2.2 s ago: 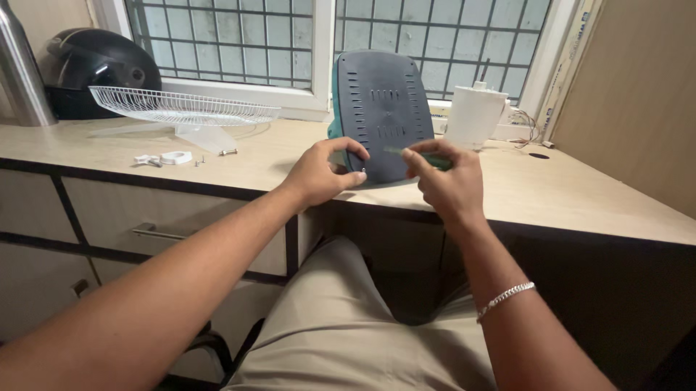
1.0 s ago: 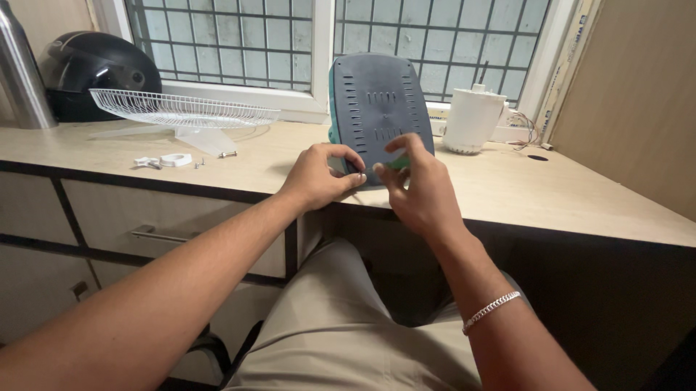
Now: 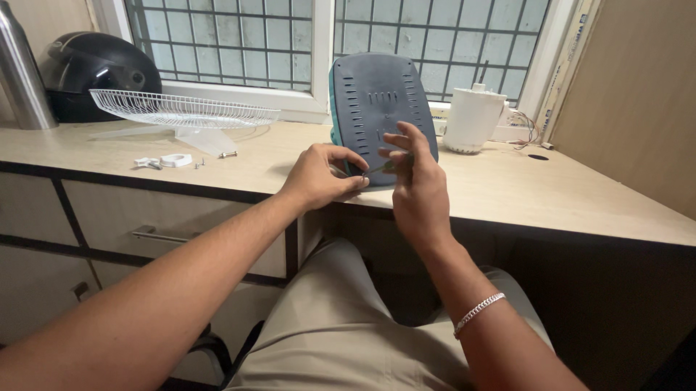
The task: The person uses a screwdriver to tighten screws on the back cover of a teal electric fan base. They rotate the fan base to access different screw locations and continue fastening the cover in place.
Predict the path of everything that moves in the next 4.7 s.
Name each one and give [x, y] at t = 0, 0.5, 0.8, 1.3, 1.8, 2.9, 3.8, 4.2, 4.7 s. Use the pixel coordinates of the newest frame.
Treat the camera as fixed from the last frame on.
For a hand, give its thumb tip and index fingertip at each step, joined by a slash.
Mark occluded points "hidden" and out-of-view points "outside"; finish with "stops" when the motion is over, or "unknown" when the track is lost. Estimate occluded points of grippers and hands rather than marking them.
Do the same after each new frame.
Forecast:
right hand: [396, 156]/[400, 125] [399, 149]/[395, 122] [388, 149]/[399, 134] [388, 148]/[396, 126] [390, 143]/[390, 131] [382, 152]/[391, 139] [374, 150]/[396, 118] [391, 150]/[383, 123] [402, 150]/[399, 117]

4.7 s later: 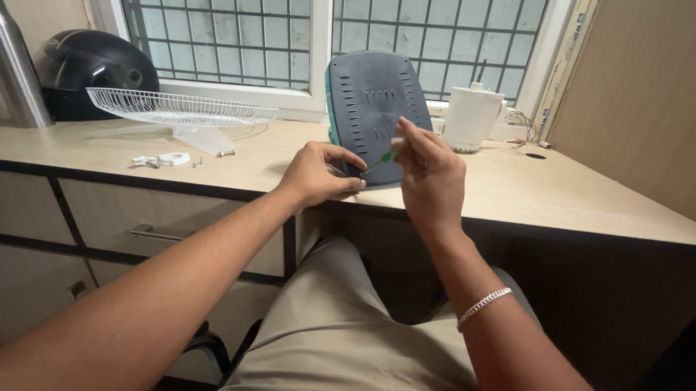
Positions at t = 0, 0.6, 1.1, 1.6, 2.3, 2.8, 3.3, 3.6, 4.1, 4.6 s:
green screwdriver: [387, 157] [384, 160] [385, 155] [386, 154] [383, 160] [388, 159] [423, 168] [424, 178] [430, 183] [430, 188]
left hand: [361, 185]/[361, 172] [362, 185]/[362, 170] [361, 185]/[361, 170] [362, 183]/[362, 170] [361, 184]/[361, 171] [361, 186]/[361, 172] [366, 182]/[361, 169] [366, 179]/[358, 173] [361, 172]/[351, 167] [358, 168]/[348, 169]
right hand: [401, 149]/[398, 115] [393, 149]/[388, 133] [374, 146]/[393, 142] [386, 150]/[390, 118] [391, 150]/[393, 142] [373, 148]/[398, 160] [441, 137]/[438, 158] [445, 134]/[433, 159] [456, 134]/[439, 168] [455, 137]/[441, 171]

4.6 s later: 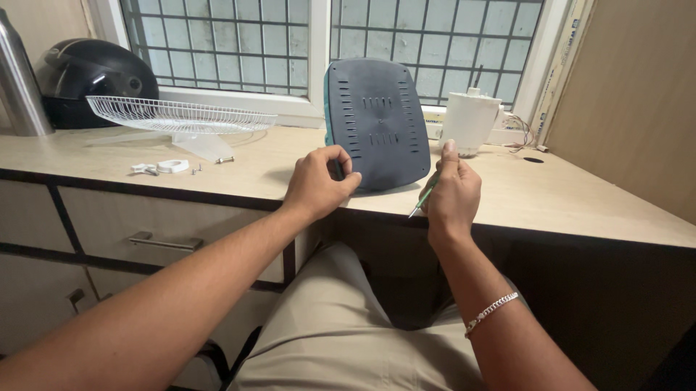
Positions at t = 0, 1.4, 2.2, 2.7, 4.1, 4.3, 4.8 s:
green screwdriver: [427, 193] [396, 179] [396, 183] [382, 170] [409, 175] [419, 159] [421, 157]
left hand: [356, 173]/[346, 175] [361, 187]/[361, 168] [363, 188]/[361, 168] [362, 190]/[355, 134] [367, 183]/[354, 128] [369, 173]/[354, 128] [316, 129]/[320, 134]
right hand: [452, 142]/[439, 176] [379, 185]/[385, 170] [380, 184]/[383, 174] [383, 175]/[379, 166] [405, 166]/[403, 183] [421, 151]/[409, 183] [424, 150]/[408, 186]

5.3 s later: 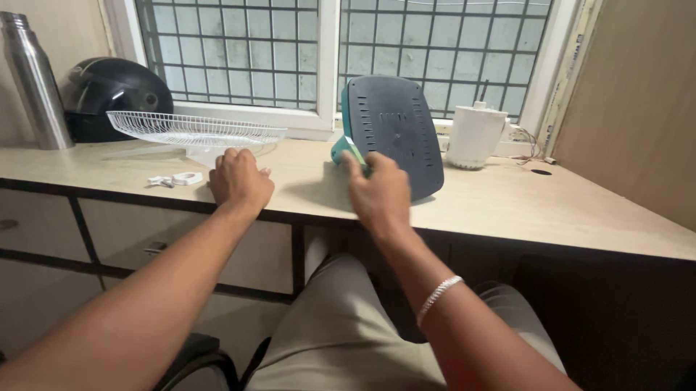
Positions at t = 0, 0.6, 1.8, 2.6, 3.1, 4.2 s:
teal fan base with dark cover: [390, 138] [390, 138] [390, 138] [386, 139] [356, 139] [335, 135]
green screwdriver: [361, 161] [418, 161] [466, 174] [459, 175] [442, 176] [439, 165]
small silver screw: [370, 193] [370, 193] [370, 193] [369, 192] [319, 190] [294, 188]
small silver screw: [209, 179] [209, 179] hidden hidden hidden [372, 175]
left hand: [267, 172]/[252, 167] [253, 185]/[260, 178] [217, 180]/[202, 179] [329, 157]/[326, 165] [290, 150]/[293, 156] [369, 181]/[371, 176]
right hand: [346, 151]/[359, 167] [405, 144]/[389, 163] [458, 155]/[439, 178] [447, 165]/[438, 172] [427, 165]/[421, 180] [415, 163]/[407, 176]

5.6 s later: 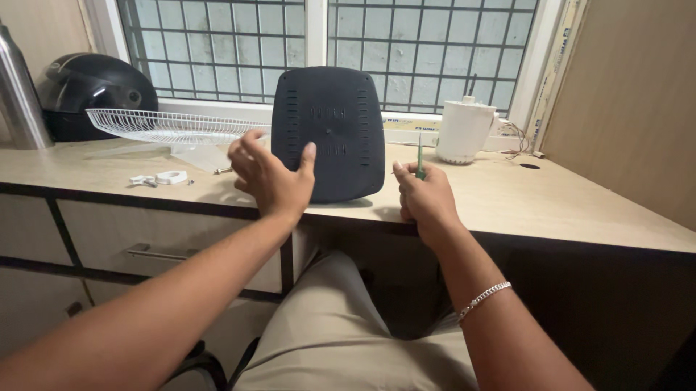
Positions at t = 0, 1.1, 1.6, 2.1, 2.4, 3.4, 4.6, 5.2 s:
teal fan base with dark cover: [327, 134] [339, 132] [351, 134] [376, 137] stops
green screwdriver: [420, 168] [388, 176] [381, 178] [391, 164] [380, 171] [379, 176] [373, 176] [364, 176]
small silver screw: hidden [278, 146] [290, 131] [338, 95] [334, 99] stops
left hand: [309, 148]/[261, 134] [322, 162]/[295, 144] [335, 185]/[312, 152] [334, 181]/[325, 166] [335, 184]/[322, 168] [338, 191]/[324, 171] stops
right hand: [396, 163]/[397, 177] [366, 188]/[376, 197] [366, 189]/[375, 195] [364, 180]/[366, 181] [354, 190]/[359, 185] [356, 190]/[359, 185] [355, 188]/[356, 184] [356, 184]/[364, 185]

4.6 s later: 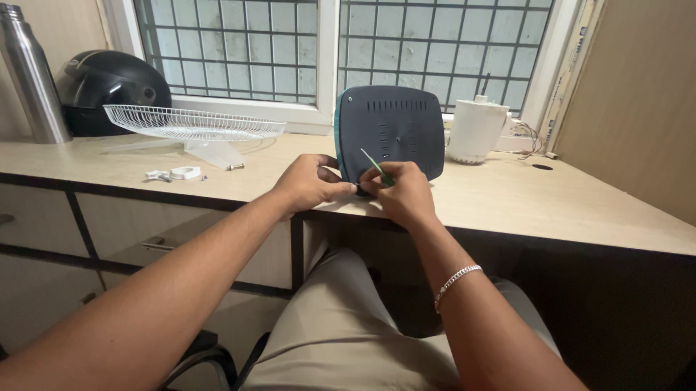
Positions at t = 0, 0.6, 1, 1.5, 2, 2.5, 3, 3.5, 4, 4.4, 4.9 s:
green screwdriver: [383, 174] [374, 174] [373, 173] [374, 172] [388, 170] [395, 168] [389, 184] [391, 188] stops
left hand: [352, 191]/[336, 168] [351, 190]/[338, 169] [351, 191]/[340, 170] [351, 191]/[342, 173] [352, 183]/[333, 158] [362, 197]/[357, 180] stops
right hand: [365, 185]/[365, 181] [366, 181]/[374, 182] [365, 183]/[373, 184] [362, 186]/[373, 187] [371, 175]/[381, 169] [398, 161]/[395, 167] [385, 181]/[389, 184] [381, 183]/[385, 186] stops

